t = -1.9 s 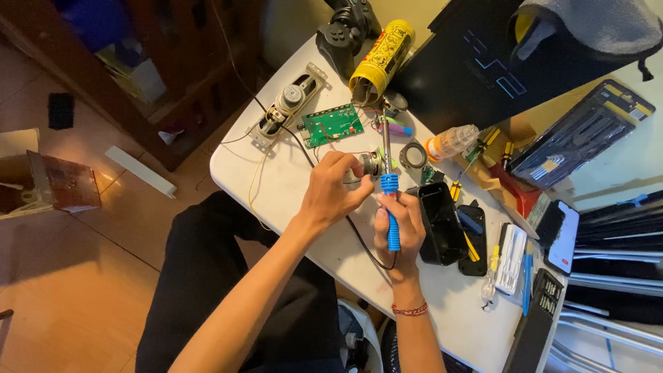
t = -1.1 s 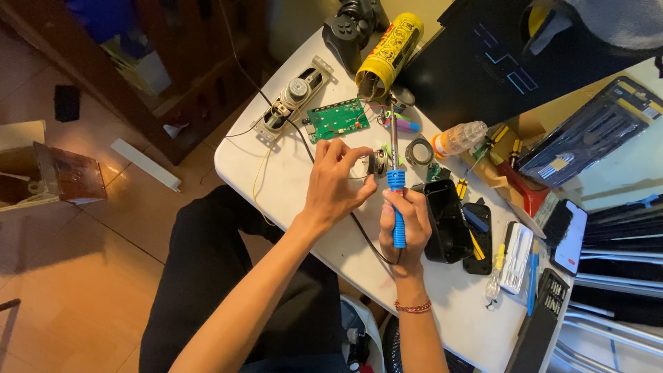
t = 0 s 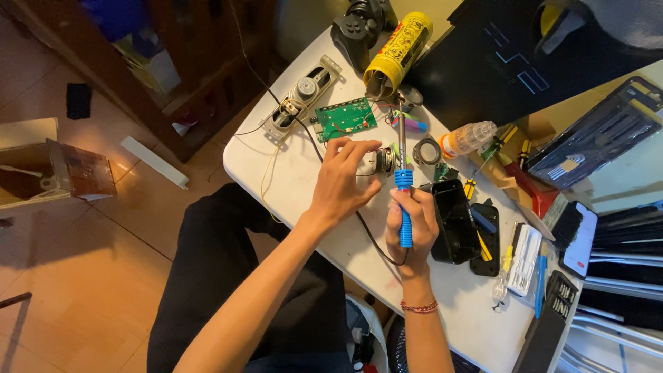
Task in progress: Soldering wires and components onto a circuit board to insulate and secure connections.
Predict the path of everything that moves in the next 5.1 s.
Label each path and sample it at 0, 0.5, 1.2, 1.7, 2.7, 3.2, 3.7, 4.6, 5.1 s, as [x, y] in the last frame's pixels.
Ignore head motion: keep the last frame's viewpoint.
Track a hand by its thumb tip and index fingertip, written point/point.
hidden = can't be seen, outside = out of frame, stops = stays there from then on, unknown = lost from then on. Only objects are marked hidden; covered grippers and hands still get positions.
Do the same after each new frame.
blue-handled soldering iron: [404, 179] [404, 178] [404, 179] [405, 179] [385, 180] [388, 196] [411, 190] [518, 94] [441, 84]
left hand: [369, 177]/[379, 145] [371, 178]/[378, 144] [343, 159]/[341, 129] [334, 160]/[327, 131] [378, 189]/[377, 197] [394, 243]/[388, 222] [365, 217]/[378, 193] [365, 53]/[375, 69] [375, 81]/[387, 83]
right hand: [395, 205]/[390, 193] [394, 202]/[389, 191] [396, 203]/[390, 190] [397, 204]/[391, 191] [385, 204]/[375, 195] [371, 228]/[380, 207] [401, 223]/[382, 208] [492, 83]/[477, 46] [434, 79]/[426, 58]

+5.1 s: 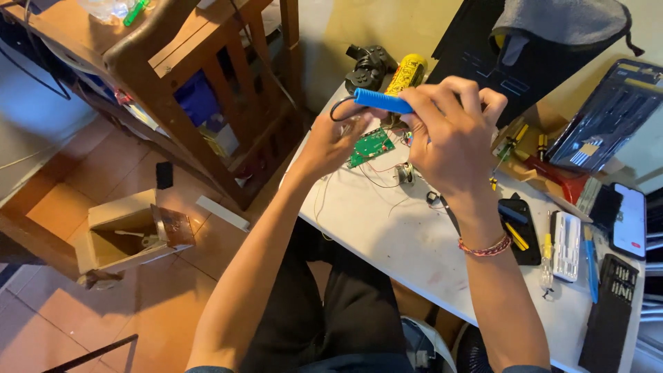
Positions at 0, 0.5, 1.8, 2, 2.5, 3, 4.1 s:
blue-handled soldering iron: [412, 107] [386, 115] [331, 117] [331, 119] [335, 125] stops
left hand: [373, 114]/[383, 113] [286, 162]/[291, 182] [301, 150]/[304, 127] [307, 152]/[311, 131] [323, 149]/[333, 142] [371, 184]/[386, 181] [400, 204]/[410, 205]
right hand: [408, 105]/[399, 94] [385, 113]/[373, 107] [319, 118]/[319, 108] [320, 120]/[319, 111] [327, 114]/[334, 109] [426, 164]/[425, 162] [405, 211]/[406, 214]

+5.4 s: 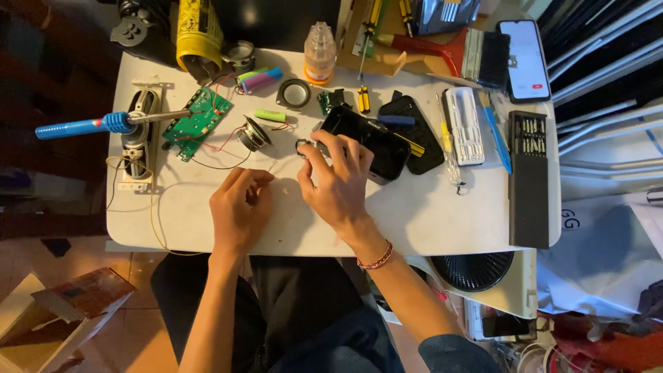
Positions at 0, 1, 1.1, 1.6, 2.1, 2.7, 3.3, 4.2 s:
small black insulation sleeve: [460, 188] [462, 185] [462, 184] [462, 189] [289, 170] [261, 166] [266, 163] [260, 157]
left hand: [262, 187]/[270, 181] [263, 188]/[276, 182] [263, 190]/[276, 183] [266, 188]/[276, 184] [264, 185]/[265, 173] [242, 174]/[238, 162] [241, 175]/[240, 167] [237, 175]/[230, 162]
right hand: [312, 159]/[301, 151] [476, 196]/[485, 180] [472, 195]/[482, 179] [471, 196]/[478, 184] [284, 178]/[277, 172] [244, 167]/[239, 158] [254, 164]/[254, 151] [255, 156]/[252, 147]

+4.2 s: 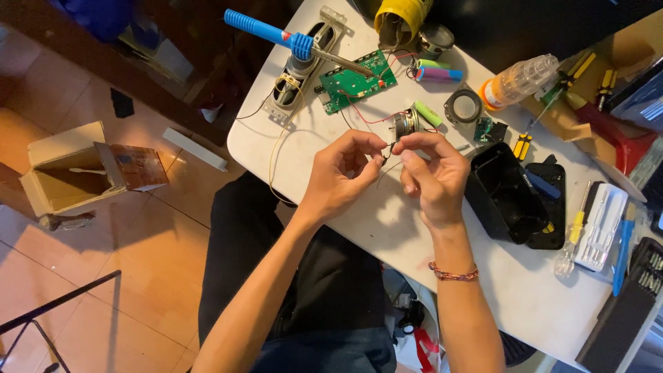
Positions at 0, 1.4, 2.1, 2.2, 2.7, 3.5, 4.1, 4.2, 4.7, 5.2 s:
small black insulation sleeve: [392, 148] [373, 119] [359, 122] [356, 123] [362, 133] [349, 120] stops
thin red wire: [370, 122] [364, 120] [358, 115] [358, 114] [363, 122] [356, 115] stops
left hand: [380, 161]/[384, 145] [340, 139]/[328, 96] [339, 129]/[331, 100] [338, 129]/[328, 99] [339, 133]/[341, 101] [341, 131]/[336, 108] [340, 129]/[335, 110] [342, 129]/[336, 112] [342, 133]/[336, 114] [344, 134]/[338, 119]
right hand: [405, 151]/[405, 141] [374, 126]/[378, 122] [367, 131]/[366, 128] [367, 132]/[367, 129] [369, 142]/[369, 139] [358, 125]/[356, 120] [362, 122]/[358, 117] [360, 121]/[357, 117] [358, 119]/[351, 117] [358, 116]/[348, 115]

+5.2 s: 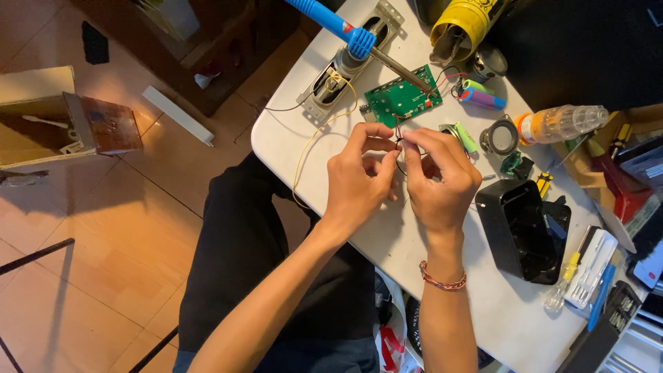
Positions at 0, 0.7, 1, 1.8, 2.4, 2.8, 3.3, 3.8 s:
right hand: [411, 136]/[404, 135] [409, 137]/[402, 134] [411, 136]/[403, 133] [412, 138]/[405, 138] [412, 146]/[403, 144] stops

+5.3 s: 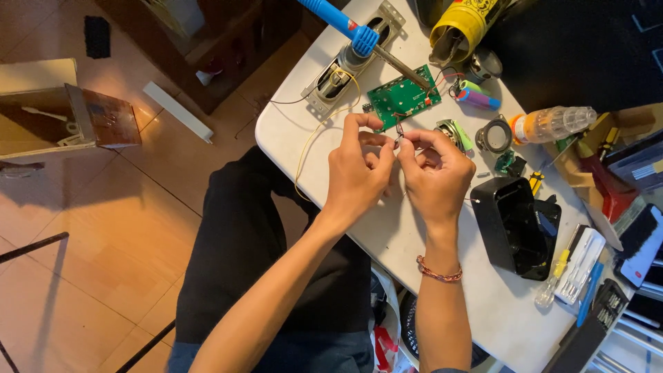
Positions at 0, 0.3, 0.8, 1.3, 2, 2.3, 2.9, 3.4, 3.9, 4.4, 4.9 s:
small black insulation sleeve: [400, 135] [400, 136] [399, 136] [403, 136] [409, 134] [408, 136] [406, 141] stops
thin red wire: [399, 128] [399, 130] [398, 129] [401, 129] [411, 127] [410, 129] [408, 135] stops
left hand: [387, 149]/[378, 129] [394, 144]/[382, 128] [385, 140]/[390, 131] [399, 136]/[397, 128] [405, 134]/[406, 129] [393, 143]/[407, 139] [400, 139]/[410, 131] [397, 145]/[402, 137] [396, 144]/[404, 139] [401, 152]/[407, 145] [400, 140]/[405, 137]

